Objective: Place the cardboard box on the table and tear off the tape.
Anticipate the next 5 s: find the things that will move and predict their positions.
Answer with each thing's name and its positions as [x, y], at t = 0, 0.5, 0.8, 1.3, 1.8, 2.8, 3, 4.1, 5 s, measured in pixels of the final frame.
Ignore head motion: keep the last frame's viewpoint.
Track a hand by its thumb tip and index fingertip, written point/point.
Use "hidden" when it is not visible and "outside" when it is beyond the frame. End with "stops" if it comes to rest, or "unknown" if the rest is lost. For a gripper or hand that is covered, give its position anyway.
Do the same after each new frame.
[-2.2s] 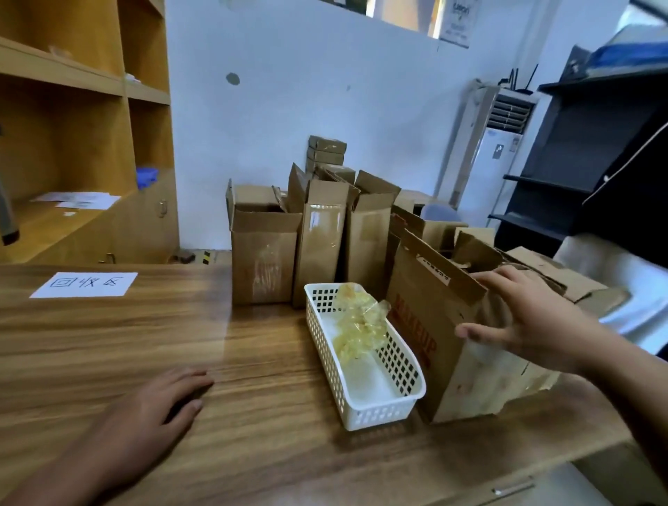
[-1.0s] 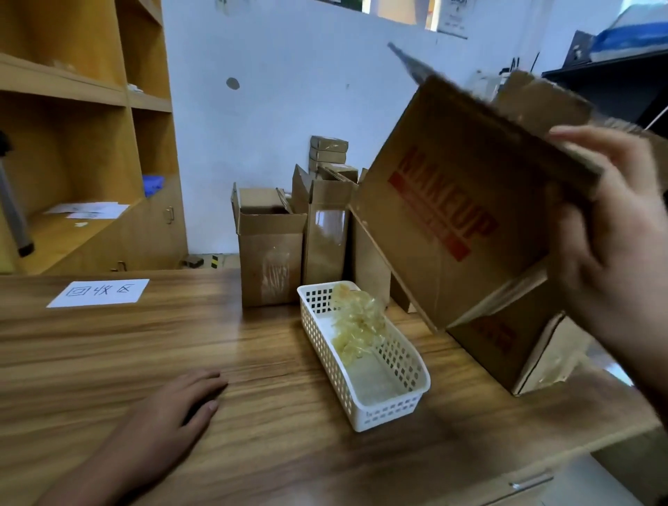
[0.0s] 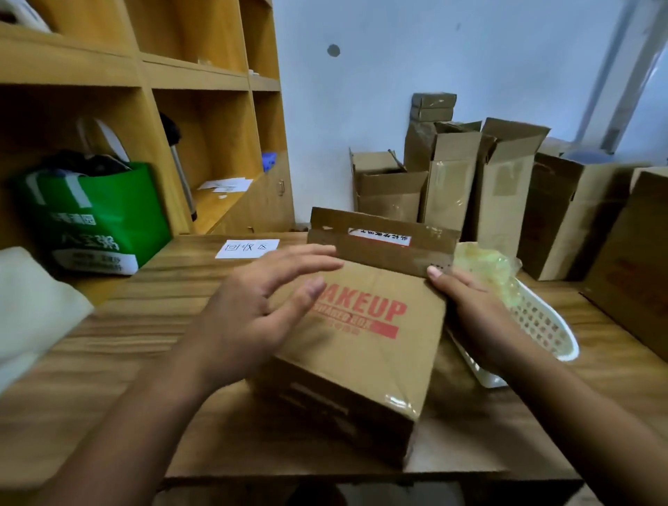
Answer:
cardboard box with red MAKEUP print: [350, 339] [348, 333] [353, 338] [366, 343] [376, 346] stops
left hand: [321, 280]/[341, 260] [391, 326]/[406, 295] [390, 322]/[405, 295] [393, 324]/[407, 293] [396, 326]/[409, 295] [396, 327]/[409, 297] [398, 327]/[411, 296] [397, 324]/[408, 297] [393, 324]/[407, 297]
right hand: [427, 272]/[408, 275] [434, 269]/[428, 259] [460, 375]/[445, 352] [439, 365]/[428, 344] [448, 354]/[438, 329] [455, 362]/[436, 340] [454, 355]/[441, 340] [452, 355]/[434, 341] [446, 351]/[439, 330]

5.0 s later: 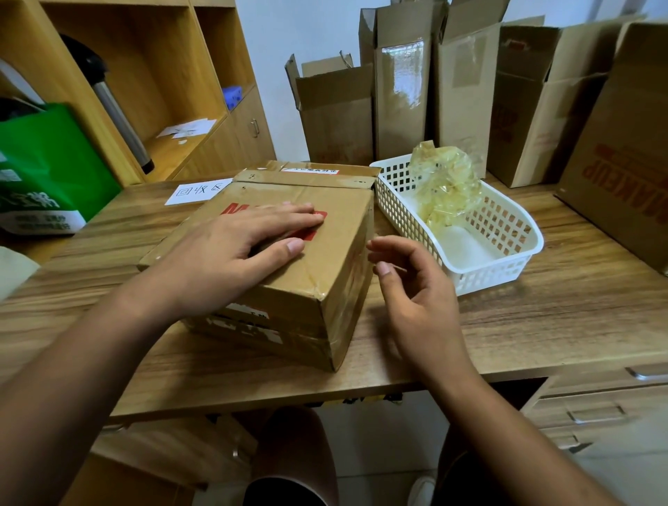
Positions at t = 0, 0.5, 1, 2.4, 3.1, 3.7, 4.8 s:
cardboard box with red MAKEUP print: [278, 261] [278, 262] [277, 263] [278, 265] [256, 261] [251, 255] [250, 253]
long strip of clear packing tape: [347, 288] [347, 288] [350, 284] [368, 310] [349, 285] [356, 302] [316, 319]
left hand: [300, 238]/[326, 208] [299, 237]/[325, 207] [299, 235]/[328, 206] [298, 231]/[326, 207] [305, 216]/[321, 197] [336, 270]/[358, 211] [341, 265]/[349, 205]
right hand: [381, 266]/[371, 243] [366, 264]/[364, 251] [366, 260]/[368, 256] [388, 326]/[387, 333] [369, 276]/[383, 273] [387, 315]/[404, 310] [334, 353]/[320, 340]

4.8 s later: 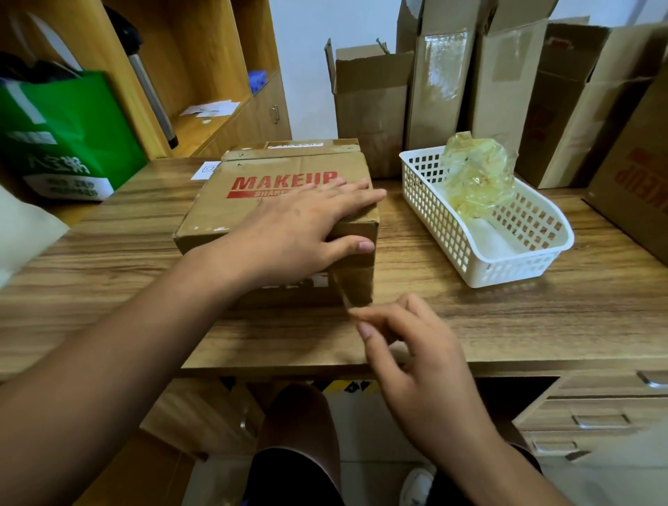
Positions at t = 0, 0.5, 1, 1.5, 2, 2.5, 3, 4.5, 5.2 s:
long strip of clear packing tape: [348, 292] [366, 277] [299, 297] [336, 286] [330, 291] [346, 296] [360, 286] [364, 302] [310, 329]
left hand: [375, 243]/[386, 186] [344, 239]/[373, 185] [359, 230]/[378, 176] [343, 234]/[365, 184] [346, 222]/[356, 178] [347, 219]/[358, 187] [335, 243]/[369, 192] [349, 219]/[363, 187] [355, 218]/[362, 186]
right hand: [363, 325]/[351, 312] [385, 286]/[398, 299] [311, 367]/[328, 377] [342, 310]/[369, 292] [337, 313]/[341, 306] [336, 305]/[369, 299] [350, 292]/[350, 287] [321, 320]/[359, 296] [303, 344]/[291, 335]

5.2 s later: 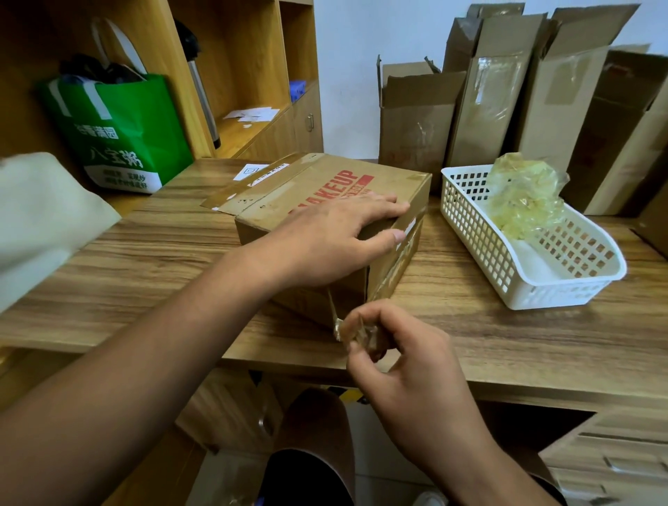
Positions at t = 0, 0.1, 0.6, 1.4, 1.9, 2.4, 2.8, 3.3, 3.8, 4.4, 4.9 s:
cardboard box with red MAKEUP print: [332, 232] [332, 233] [322, 235] [314, 234] [315, 234] [313, 232] stops
long strip of clear packing tape: [357, 333] [355, 334] [395, 319] [387, 336] [388, 338] [532, 234] [574, 173] [561, 183] [553, 192] [544, 212] [550, 200]
left hand: [407, 230]/[412, 199] [419, 236]/[410, 200] [411, 257]/[406, 195] [420, 256]/[407, 200] [400, 255]/[404, 191] [396, 254]/[402, 190] [405, 253]/[411, 188] [407, 257]/[419, 190] [410, 251]/[413, 188] [401, 256]/[411, 190] [406, 252]/[414, 192]
right hand: [348, 347]/[340, 337] [347, 346]/[339, 339] [383, 332]/[388, 327] [361, 356]/[382, 342] [364, 344]/[380, 348] [494, 258]/[479, 239] [562, 183]/[553, 185] [541, 175]/[526, 180] [543, 188]/[551, 178] [533, 216]/[531, 210] [538, 219]/[533, 189]

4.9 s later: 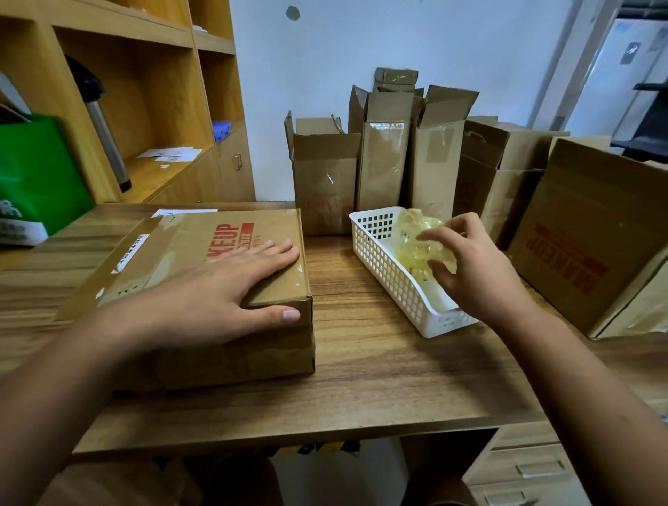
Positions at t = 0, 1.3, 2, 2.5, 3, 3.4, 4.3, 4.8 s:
cardboard box with red MAKEUP print: [204, 292] [246, 295] [236, 292] [240, 292] stops
left hand: [301, 310]/[313, 247] [262, 283]/[279, 279] [278, 283]/[289, 254] [291, 302]/[308, 263] [281, 282]/[279, 284] [286, 283]/[318, 260] stops
right hand: [426, 262]/[420, 237] [355, 268]/[332, 238] [359, 354]/[330, 309] [358, 322]/[345, 281] [345, 345]/[335, 321] [345, 328]/[337, 304] [347, 332]/[330, 319] [350, 329]/[331, 319]

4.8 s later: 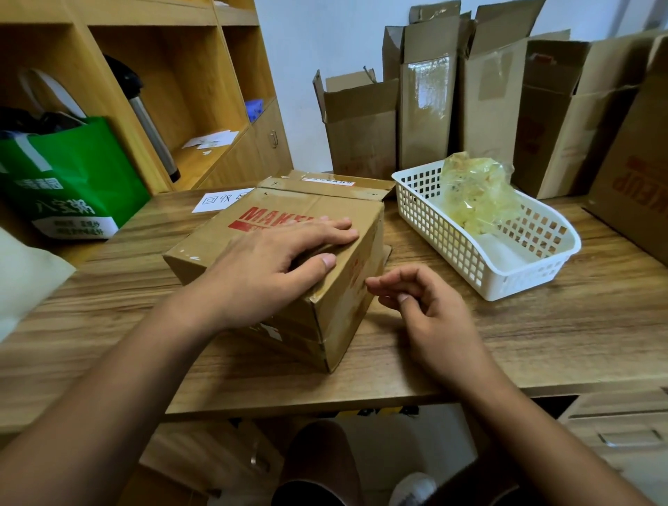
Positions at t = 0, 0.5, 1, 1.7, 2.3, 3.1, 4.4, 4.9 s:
cardboard box with red MAKEUP print: [289, 264] [287, 265] [287, 263] [286, 263] [284, 265] [277, 265] [258, 268] [262, 261]
strip of clear packing tape: [350, 316] [350, 316] [350, 316] [359, 300] [355, 325] [337, 360] [343, 326] [344, 323]
left hand: [331, 254]/[358, 225] [332, 254]/[359, 226] [333, 255]/[360, 226] [332, 254]/[359, 227] [326, 246]/[359, 228] [331, 230]/[356, 216] [343, 295]/[343, 216] [347, 264]/[336, 206]
right hand: [401, 295]/[381, 286] [404, 297]/[385, 287] [402, 300]/[383, 290] [380, 294]/[385, 284] [367, 331]/[366, 313] [372, 375]/[374, 371] [358, 317]/[357, 314] [360, 317]/[361, 318]

